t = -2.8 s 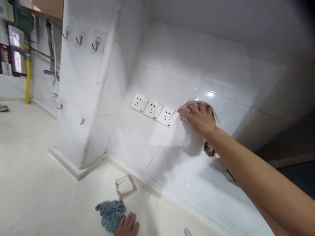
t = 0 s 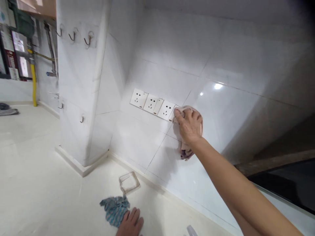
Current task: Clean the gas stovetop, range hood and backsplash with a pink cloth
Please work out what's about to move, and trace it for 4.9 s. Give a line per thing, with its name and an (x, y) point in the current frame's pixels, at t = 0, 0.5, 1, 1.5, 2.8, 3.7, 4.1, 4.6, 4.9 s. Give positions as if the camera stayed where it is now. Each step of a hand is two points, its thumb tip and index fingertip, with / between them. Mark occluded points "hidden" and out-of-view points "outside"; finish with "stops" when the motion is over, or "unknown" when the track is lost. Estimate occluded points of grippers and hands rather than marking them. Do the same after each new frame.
pink cloth: (188, 130) (182, 141) (184, 144) (180, 142) (165, 148) (154, 157) (154, 159) (157, 155) (156, 156)
right hand: (182, 125)/(175, 114) (180, 129)/(173, 116) (178, 133)/(170, 122) (178, 132)/(170, 120) (175, 123)/(175, 120) (170, 119)/(173, 128) (177, 121)/(174, 127) (180, 116)/(176, 114) (181, 117)/(177, 117)

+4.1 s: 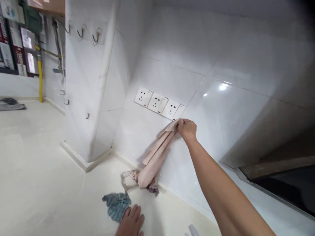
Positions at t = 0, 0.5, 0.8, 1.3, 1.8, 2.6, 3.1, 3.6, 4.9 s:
pink cloth: (157, 157) (160, 153) (159, 154) (160, 157) (158, 166) (151, 190) (167, 203) outside outside
left hand: outside/(144, 217) (136, 235)/(145, 217) (136, 235)/(144, 217) (137, 235)/(145, 218) outside/(144, 218) (142, 235)/(145, 218) (142, 232)/(145, 218) (143, 227)/(146, 214) outside
right hand: (182, 120)/(178, 126) (186, 116)/(181, 113) (186, 116)/(181, 116) (182, 133)/(177, 123) (172, 145)/(170, 134) (160, 206)/(155, 191) (176, 214)/(173, 205) outside unknown

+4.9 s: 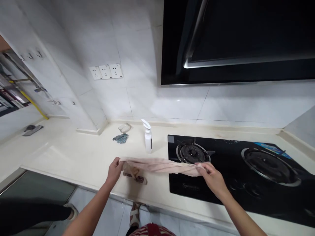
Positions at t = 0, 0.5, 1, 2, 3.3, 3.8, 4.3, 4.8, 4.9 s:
pink cloth: (157, 167) (165, 178) (162, 180) (154, 170) (133, 158) (99, 170) (166, 184) (182, 173) (188, 177)
left hand: (124, 160)/(123, 165) (115, 153)/(116, 151) (152, 184)/(154, 173) (133, 157)/(129, 154) (134, 163)/(136, 156) (100, 169)/(100, 164) (167, 197)/(170, 186) (183, 187)/(185, 175) (192, 193)/(195, 179)
right hand: (197, 167)/(194, 166) (210, 174)/(207, 172) (207, 186)/(205, 184) (156, 180)/(158, 173) (183, 185)/(188, 179) (184, 185)/(187, 178) (186, 182)/(186, 176) (180, 185)/(177, 171) (185, 186)/(183, 172)

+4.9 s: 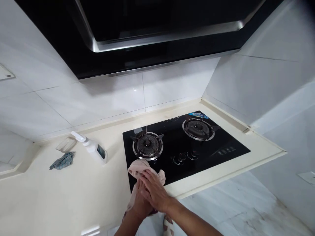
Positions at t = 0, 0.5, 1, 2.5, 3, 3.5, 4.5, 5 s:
pink cloth: (145, 178) (156, 185) (244, 154) (217, 161) (185, 143) (179, 133) (164, 129) (184, 141)
left hand: (152, 190)/(151, 175) (127, 195)/(126, 184) unknown
right hand: (141, 191)/(137, 177) (157, 189)/(156, 178) (242, 147)/(253, 145) (212, 152)/(207, 149) (182, 143)/(176, 142) (174, 126)/(175, 124) (158, 133)/(153, 130) (184, 149)/(175, 147)

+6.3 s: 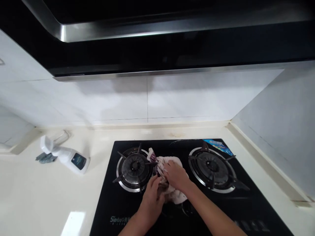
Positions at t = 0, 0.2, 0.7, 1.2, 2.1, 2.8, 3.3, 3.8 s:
pink cloth: (169, 177) (169, 181) (156, 198) (145, 218) (172, 154) (187, 189) (221, 223) (156, 229)
left hand: (159, 194)/(162, 178) (163, 201)/(168, 181) (156, 216)/(153, 193) outside/(136, 225) unknown
right hand: (164, 171)/(163, 170) (169, 185)/(168, 183) (156, 197)/(156, 203) (146, 231)/(145, 212) (171, 151)/(172, 145) (200, 197)/(188, 188) outside/(217, 225) unknown

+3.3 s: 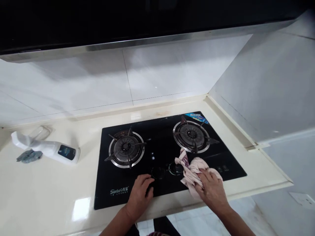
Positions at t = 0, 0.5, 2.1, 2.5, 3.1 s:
pink cloth: (197, 174) (149, 191) (103, 137) (121, 128) (107, 136)
left hand: (150, 188)/(154, 181) (152, 219)/(155, 193) (101, 133)/(102, 131) (130, 126)/(129, 124) (109, 133)/(112, 127)

